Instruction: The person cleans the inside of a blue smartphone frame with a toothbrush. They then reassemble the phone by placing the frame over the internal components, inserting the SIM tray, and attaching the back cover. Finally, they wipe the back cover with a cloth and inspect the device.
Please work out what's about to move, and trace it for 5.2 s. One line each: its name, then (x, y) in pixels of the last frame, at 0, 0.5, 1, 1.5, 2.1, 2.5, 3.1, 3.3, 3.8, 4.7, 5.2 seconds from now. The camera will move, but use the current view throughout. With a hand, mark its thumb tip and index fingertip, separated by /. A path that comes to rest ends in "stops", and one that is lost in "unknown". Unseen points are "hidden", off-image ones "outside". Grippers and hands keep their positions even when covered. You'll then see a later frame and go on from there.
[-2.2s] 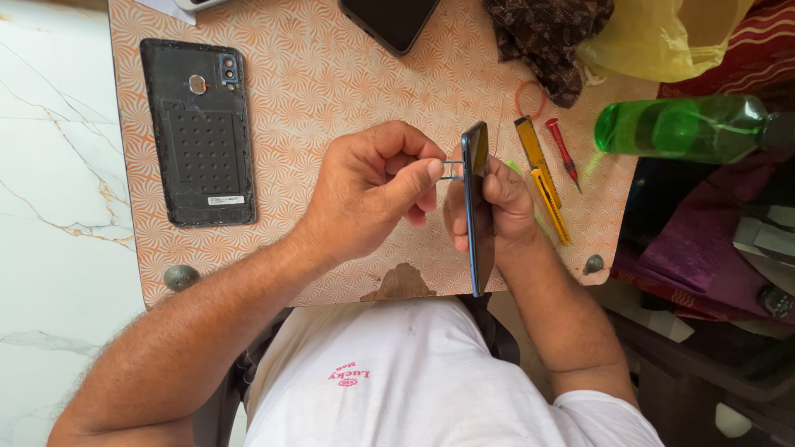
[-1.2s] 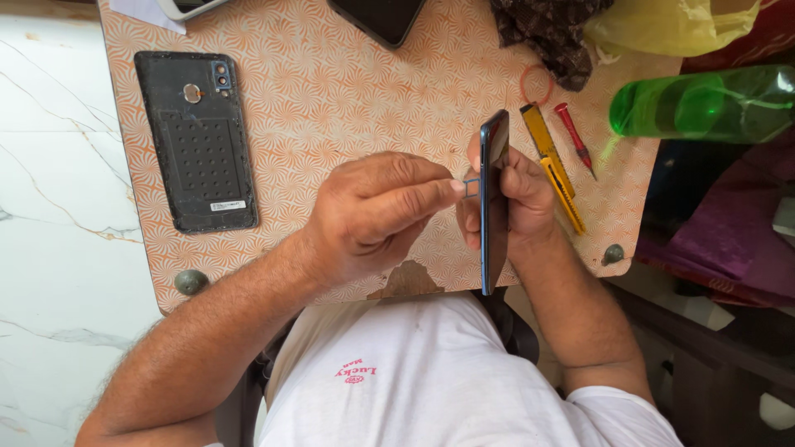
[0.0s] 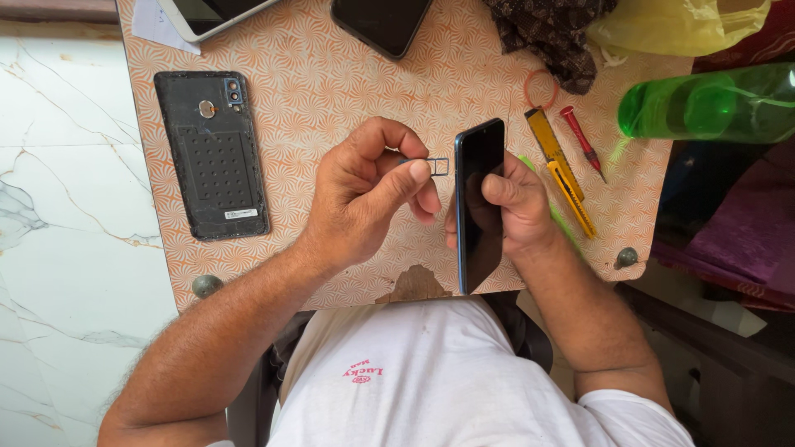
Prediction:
blue smartphone: (479, 205) (474, 206) (463, 202) (474, 201) (465, 204) (469, 212) (468, 211) (475, 212) (472, 194) (392, 135) (418, 152)
left hand: (419, 166)/(418, 156) (420, 163)/(418, 159) (427, 161)/(421, 161) (421, 156)/(442, 126) (429, 159)/(438, 126) (432, 161)/(447, 133) (434, 164)/(443, 133) (441, 175)/(451, 127) (449, 184)/(448, 128) (360, 127)/(420, 92) (417, 150)/(438, 126)
right hand: (495, 183)/(464, 172) (486, 184)/(456, 170) (465, 185)/(446, 154) (485, 176)/(453, 150) (473, 181)/(441, 152) (474, 176)/(433, 169) (480, 185)/(442, 173) (489, 178)/(452, 179) (491, 166)/(449, 154) (377, 254)/(392, 190) (356, 229)/(373, 216)

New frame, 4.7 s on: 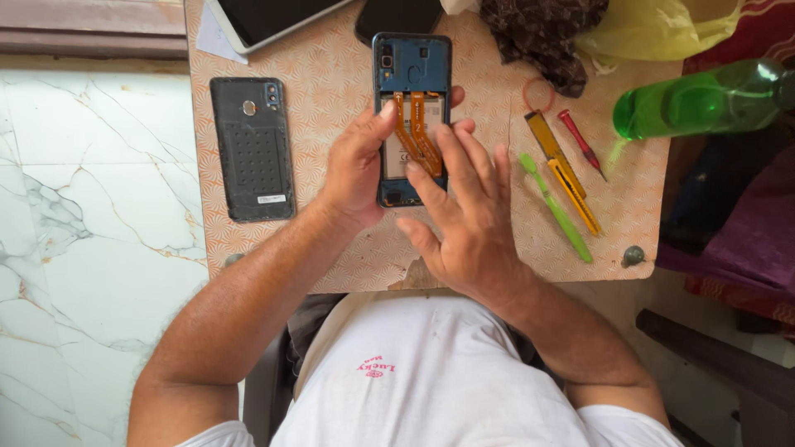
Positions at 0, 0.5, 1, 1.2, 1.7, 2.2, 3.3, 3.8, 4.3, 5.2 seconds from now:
blue smartphone: (412, 120) (431, 145) (437, 107) (448, 106) (429, 167) (349, 138) (364, 137) stops
phone back cover, blue outside and black inside: (252, 150) (252, 150) (254, 142) (242, 128) (495, 108) (483, 153) (465, 130) (457, 123) (451, 143) (452, 119)
dark patterned cloth: (542, 34) (542, 34) (542, 34) (542, 34) hidden hidden hidden (499, 93) (476, 96) (477, 156)
left hand: (386, 99)/(435, 78) (433, 129)/(452, 116) (442, 135)/(457, 122) (446, 140)/(464, 127) (444, 150)/(451, 148) (358, 124)/(330, 97) (447, 87)/(505, 88) (421, 74)/(476, 72) (419, 77)/(486, 84) (413, 81)/(473, 95)
right hand: (399, 216)/(412, 161) (381, 171)/(395, 154) (229, 189)/(233, 85) (246, 172)/(208, 67) (526, 142)/(498, 104) (504, 189)/(509, 158) unknown

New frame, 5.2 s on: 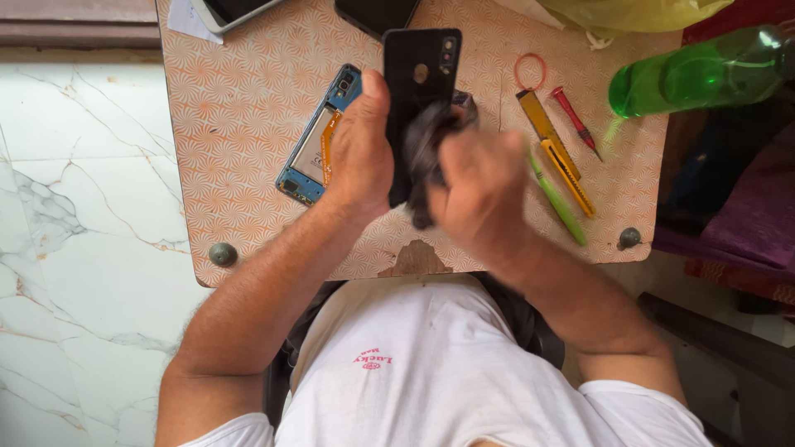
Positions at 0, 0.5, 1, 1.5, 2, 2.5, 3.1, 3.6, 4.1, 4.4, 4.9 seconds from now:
phone back cover, blue outside and black inside: (416, 114) (434, 116) (433, 114) (438, 136) (443, 141) (442, 140) (421, 113) (442, 66) (407, 101) (423, 115) (396, 107)
dark patterned cloth: (434, 151) (441, 106) (416, 144) (472, 114) (477, 106) (474, 98) (555, 81) (561, 31) stops
left hand: (365, 77)/(433, 89) (382, 81)/(439, 95) (372, 75)/(431, 43) (396, 91)/(452, 96) (406, 88)/(465, 108) (403, 85)/(453, 102) (372, 71)/(439, 56) (406, 116)/(374, 16) (340, 63)/(447, 56) (365, 72)/(456, 93) (353, 74)/(433, 44)
right hand: (431, 171)/(445, 153) (443, 139)/(450, 112) (422, 175)/(424, 144) (487, 112)/(503, 90) (504, 99)/(510, 64) (454, 158)/(460, 131) (632, 67)/(645, 48) (445, 158)/(448, 125) (422, 193)/(452, 155) (390, 241)/(413, 143) (365, 194)/(393, 47)

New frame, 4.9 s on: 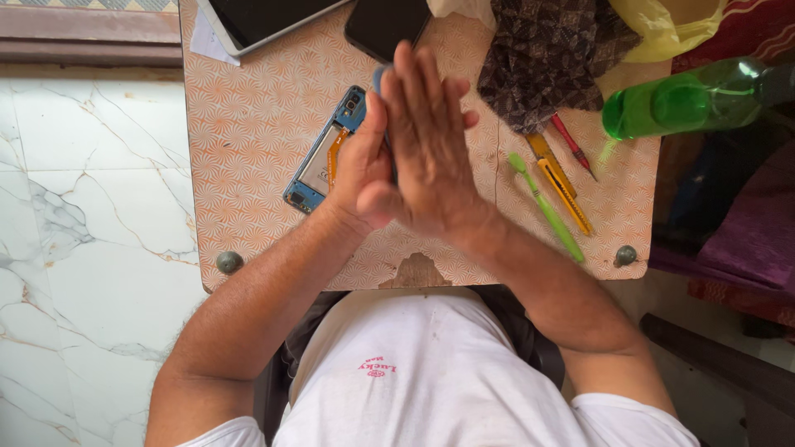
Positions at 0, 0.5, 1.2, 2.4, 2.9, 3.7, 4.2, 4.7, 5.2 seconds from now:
blue smartphone: (327, 151) (327, 151) (358, 149) (415, 144) (417, 142) (425, 152) (427, 152) (430, 157) (434, 172)
phone back cover, blue outside and black inside: (400, 124) (415, 147) (471, 127) (420, 146) (421, 144) (427, 151) (430, 150) (434, 155) (437, 170)
left hand: (362, 94)/(434, 69) (371, 95)/(431, 65) (370, 180)/(328, 121) (406, 133)/(411, 100) (408, 135)/(411, 101) (411, 133)/(420, 108) (416, 134)/(424, 111) (421, 132)/(431, 120) (413, 121)/(426, 122)
right hand: (369, 202)/(398, 71) (422, 190)/(454, 130) (476, 161)/(481, 141) (435, 182)/(449, 144) (430, 180)/(452, 131) (445, 172)/(446, 150) (457, 163)/(453, 152) (469, 151)/(463, 146) (468, 148)/(462, 142)

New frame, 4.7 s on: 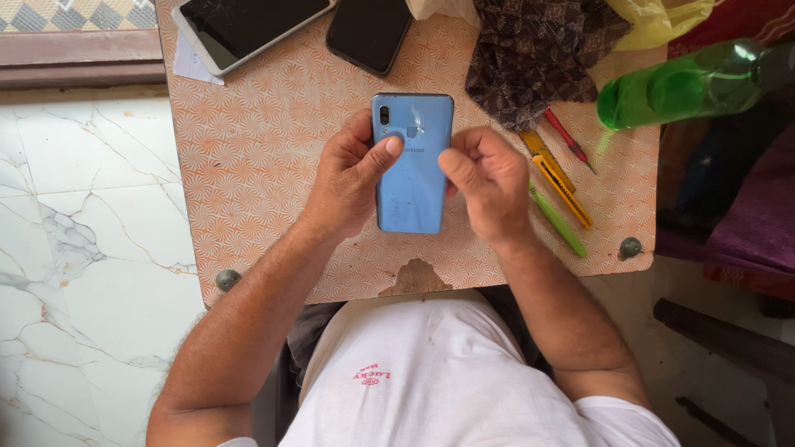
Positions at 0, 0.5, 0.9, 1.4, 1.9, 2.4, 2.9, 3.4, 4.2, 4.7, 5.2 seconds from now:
blue smartphone: (411, 163) (416, 178) (417, 185) (419, 188) (435, 160) (387, 136) (386, 135) (384, 133) (419, 100) (417, 107) (388, 145)
phone back cover, blue outside and black inside: (412, 163) (416, 178) (417, 185) (419, 188) (435, 160) (387, 136) (386, 135) (384, 133) (419, 100) (417, 107) (388, 145)
left hand: (395, 141)/(408, 126) (385, 130)/(403, 128) (387, 139)/(401, 139) (401, 152)/(405, 149) (420, 173)/(427, 155) (367, 131)/(378, 116) (362, 127)/(379, 109) (355, 125)/(373, 111) (423, 169)/(416, 132) (407, 158)/(421, 138) (357, 119)/(359, 101)
right hand: (448, 157)/(443, 150) (446, 154)/(441, 148) (444, 158)/(442, 154) (446, 158)/(448, 161) (470, 122)/(470, 128) (434, 201)/(417, 193) (424, 207)/(413, 193) (409, 214)/(407, 194) (434, 179)/(433, 167) (454, 166)/(440, 167) (430, 193)/(439, 191)

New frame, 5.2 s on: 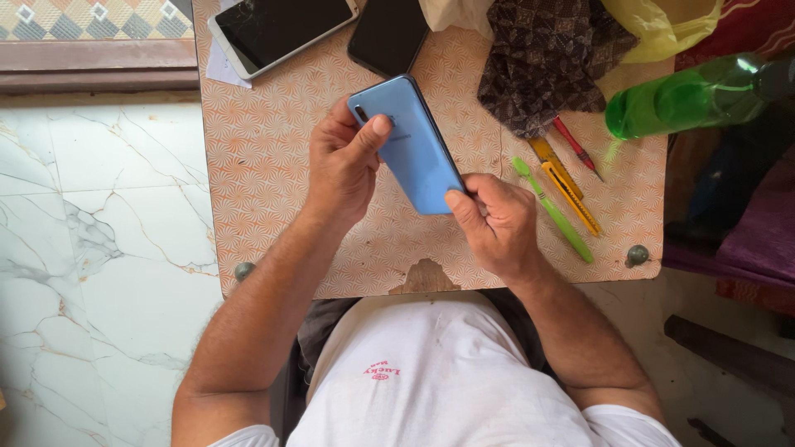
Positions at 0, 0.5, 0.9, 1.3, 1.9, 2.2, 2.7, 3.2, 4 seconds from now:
blue smartphone: (409, 147) (390, 154) (371, 163) (413, 146) (409, 148) (409, 151) (389, 154) (377, 155) (373, 157)
phone back cover, blue outside and black inside: (409, 147) (388, 155) hidden hidden hidden hidden hidden hidden hidden
left hand: (382, 121)/(384, 104) (379, 144)/(346, 86) (336, 141)/(358, 70) (379, 115)/(380, 104) (370, 116)/(376, 98) (366, 119)/(370, 97) (340, 130)/(403, 110) (306, 109)/(393, 121) (302, 112)/(381, 127)
right hand: (448, 193)/(456, 192) (424, 194)/(432, 180) (396, 214)/(416, 161) (452, 186)/(444, 171) (443, 195)/(455, 173) (443, 196)/(455, 178) (440, 205)/(437, 190) (432, 197)/(425, 192) (426, 198)/(421, 192)

